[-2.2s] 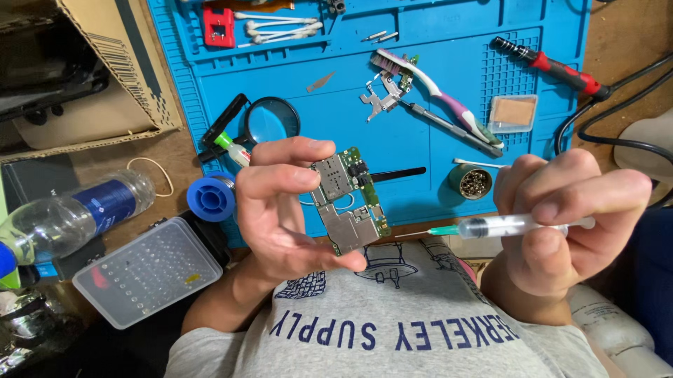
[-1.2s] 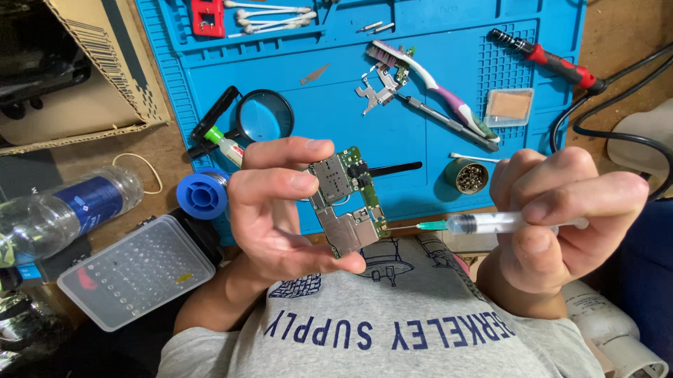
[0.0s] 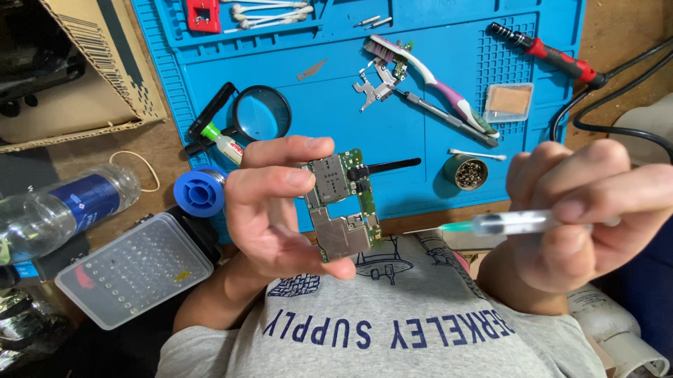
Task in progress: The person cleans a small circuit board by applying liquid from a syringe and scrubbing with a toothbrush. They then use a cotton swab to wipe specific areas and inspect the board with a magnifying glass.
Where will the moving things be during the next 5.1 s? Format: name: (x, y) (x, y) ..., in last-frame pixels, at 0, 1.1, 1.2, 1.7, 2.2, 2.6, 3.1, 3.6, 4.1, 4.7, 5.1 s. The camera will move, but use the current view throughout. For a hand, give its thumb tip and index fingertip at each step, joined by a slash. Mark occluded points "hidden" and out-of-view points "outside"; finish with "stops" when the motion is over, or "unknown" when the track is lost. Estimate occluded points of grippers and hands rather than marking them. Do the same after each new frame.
green circuit board with metal shields: (341, 205) (369, 227) (368, 227) (368, 228) (365, 230) (361, 229) (354, 224) (359, 190) (370, 195) (359, 180) (373, 204)
clear syringe with green needle hub: (520, 222) (505, 213) (502, 213) (497, 216) (493, 214) (503, 215) (521, 194) (436, 118) stops
left hand: (346, 274)/(299, 183) (366, 294)/(347, 210) (363, 295)/(343, 206) (363, 295)/(343, 206) (360, 297)/(341, 210) (359, 295)/(334, 213) (356, 289)/(324, 213) (362, 250)/(323, 175) (372, 263)/(339, 182) (381, 230)/(313, 187) (370, 250)/(348, 173)
right hand: (568, 224)/(583, 215) (556, 209)/(556, 181) (550, 208)/(552, 178) (534, 212)/(540, 183) (532, 208)/(537, 181) (544, 206)/(548, 182) (560, 191)/(581, 164) (414, 199)/(426, 153) (394, 243)/(391, 140) (395, 202)/(388, 204) (417, 199)/(414, 207)

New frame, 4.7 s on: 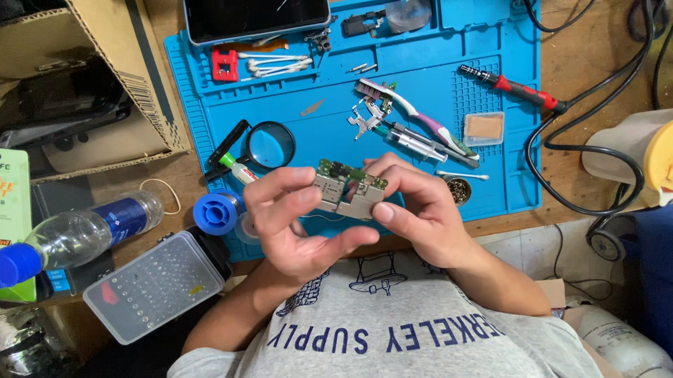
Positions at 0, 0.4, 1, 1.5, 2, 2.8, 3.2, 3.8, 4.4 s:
green circuit board with metal shields: (348, 191) (360, 211) (343, 204) (339, 209) (355, 225) (359, 234) (359, 238) (358, 235) (357, 228)
purple and white toothbrush: (419, 116) (419, 116) (419, 118) (475, 155) (471, 205) (496, 207) (484, 203) (473, 195) (489, 189)
left hand: (370, 235)/(309, 196) (358, 249)/(338, 185) (339, 246)/(316, 181) (340, 252)/(314, 192) (363, 270)/(333, 212) (363, 278)/(336, 223) (358, 285)/(336, 221) (358, 280)/(337, 214) (359, 272)/(336, 207)
right hand: (378, 207)/(374, 212) (395, 204)/(397, 215) (431, 131)/(450, 124) (503, 169)/(521, 152) (476, 212)/(488, 188) (502, 213)/(518, 186) (488, 206)/(502, 184) (473, 194)/(492, 178) (494, 186)/(512, 176)

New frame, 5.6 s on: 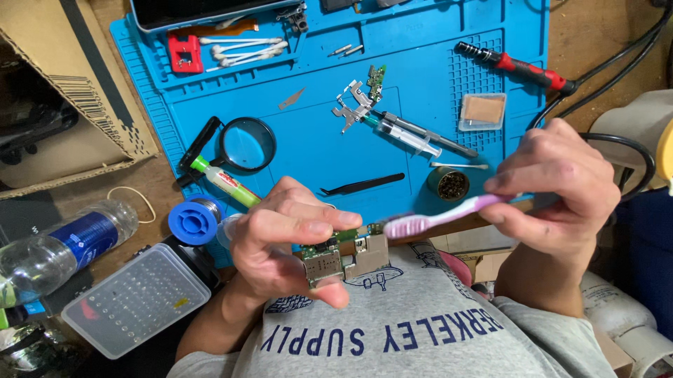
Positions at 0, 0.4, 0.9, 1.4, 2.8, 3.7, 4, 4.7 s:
green circuit board with metal shields: (346, 255) (346, 254) (347, 252) (349, 248) (344, 251) (359, 251) (364, 247) (346, 251)
purple and white toothbrush: (475, 206) (477, 203) (481, 193) (483, 207) (497, 201) (431, 129) stops
white cotton swab: (459, 165) (459, 165) (459, 165) (459, 165) (459, 165) (461, 166) (464, 167) (481, 229)
left hand: (344, 304)/(321, 232) (347, 302)/(321, 231) (348, 300)/(323, 232) (362, 292)/(332, 227) (352, 295)/(321, 230) (361, 296)/(331, 227) (369, 290)/(339, 227) (351, 295)/(322, 227)
right hand: (476, 205)/(493, 188) (478, 202)/(496, 186) (485, 185)/(506, 178) (483, 203)/(505, 186) (497, 199)/(521, 183) (484, 172)/(500, 166) (489, 175)/(500, 174) (551, 219)/(545, 205)

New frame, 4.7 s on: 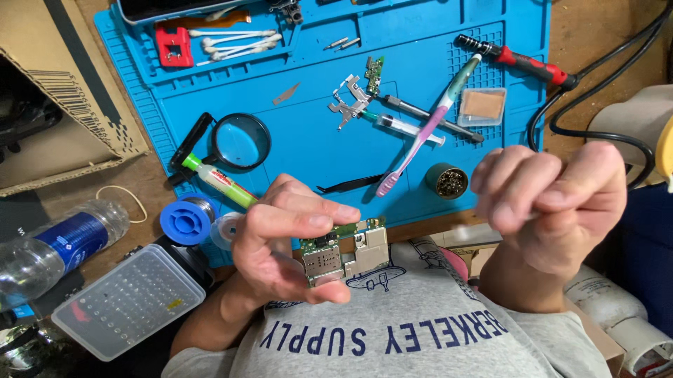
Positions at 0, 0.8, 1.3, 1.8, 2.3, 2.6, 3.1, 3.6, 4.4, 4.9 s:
white cotton swab: (484, 228) (404, 231) (398, 231) (403, 226) (410, 213) (395, 224) (399, 217) (426, 221) (389, 220) (389, 217)
left hand: (350, 298)/(320, 227) (362, 305)/(330, 237) (356, 304)/(326, 234) (357, 304)/(331, 235) (355, 303)/(332, 232) (354, 304)/(334, 232) (351, 306)/(328, 233) (342, 309)/(324, 232) (365, 295)/(335, 236) (365, 295)/(334, 234)
right hand: (557, 219)/(550, 204) (408, 237)/(408, 220) (408, 232)/(403, 223) (407, 223)/(409, 215) (415, 213)/(416, 203) (404, 228)/(397, 215) (409, 215)/(403, 202) (428, 227)/(429, 202) (400, 227)/(395, 210) (400, 220)/(398, 203)

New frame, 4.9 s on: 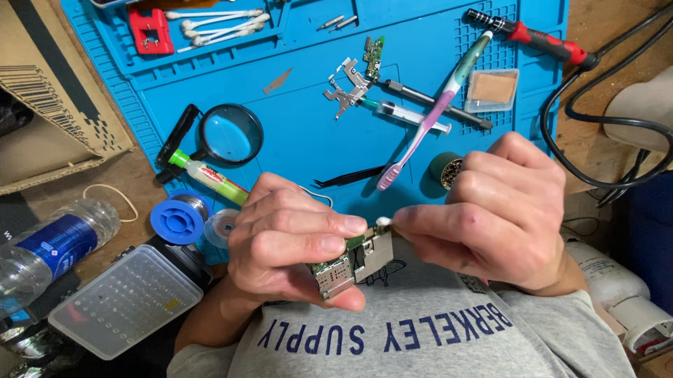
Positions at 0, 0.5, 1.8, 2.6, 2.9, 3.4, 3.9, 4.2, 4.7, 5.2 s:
green circuit board with metal shields: (352, 261) (352, 263) (360, 235) (345, 241) (346, 250) (344, 235) (343, 227) (353, 235) (355, 218) (333, 213)
white cotton swab: (390, 222) (397, 230) (387, 76) stops
left hand: (364, 305)/(330, 242) (359, 310)/(327, 244) (348, 254)/(344, 241) (340, 269)/(311, 274) (340, 307)/(367, 289) (350, 260)/(359, 277) (320, 279)/(365, 253) (331, 266)/(364, 194) (358, 254)/(375, 185) (329, 242)/(355, 182)
right hand: (402, 225)/(400, 205) (399, 235)/(404, 218) (389, 246)/(396, 217) (383, 231)/(371, 230) (381, 230)/(376, 231) (374, 197)/(379, 205) (371, 222)/(368, 222) (380, 225)/(377, 218) (476, 137)/(481, 143) (398, 121)/(440, 111)

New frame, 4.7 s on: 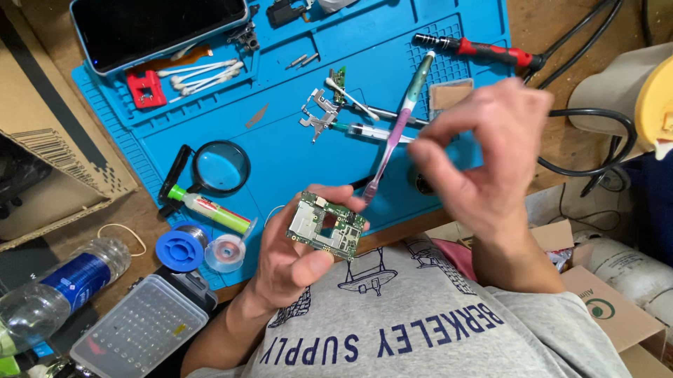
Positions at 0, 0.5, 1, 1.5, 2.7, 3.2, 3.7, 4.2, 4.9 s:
green circuit board with metal shields: (327, 225) (307, 223) (307, 230) (309, 232) (306, 225) (300, 225) (298, 224) (304, 227) (304, 226)
clear syringe with green needle hub: (379, 133) (376, 138) (373, 137) (410, 179) (433, 73) (416, 71) stops
purple and white toothbrush: (397, 130) (397, 130) (377, 152) (383, 139) stops
white cotton swab: (352, 99) (352, 99) (352, 99) (352, 99) (352, 99) (340, 100) (343, 188) (345, 185) (348, 182)
left hand: (329, 256)/(345, 194) (303, 248)/(327, 193) (288, 254)/(339, 203) (288, 253)/(331, 210) (296, 250)/(317, 198) (275, 243)/(332, 201) (271, 241)/(329, 204) (277, 244)/(334, 209) (278, 241)/(334, 206)
right hand: (419, 140)/(428, 145) (361, 135)/(397, 122) (374, 137)/(387, 127) (422, 195)/(425, 163) (426, 111)/(450, 106) (348, 106)/(368, 95) (349, 192)/(350, 180) (352, 182)/(366, 180) (350, 168)/(373, 178)

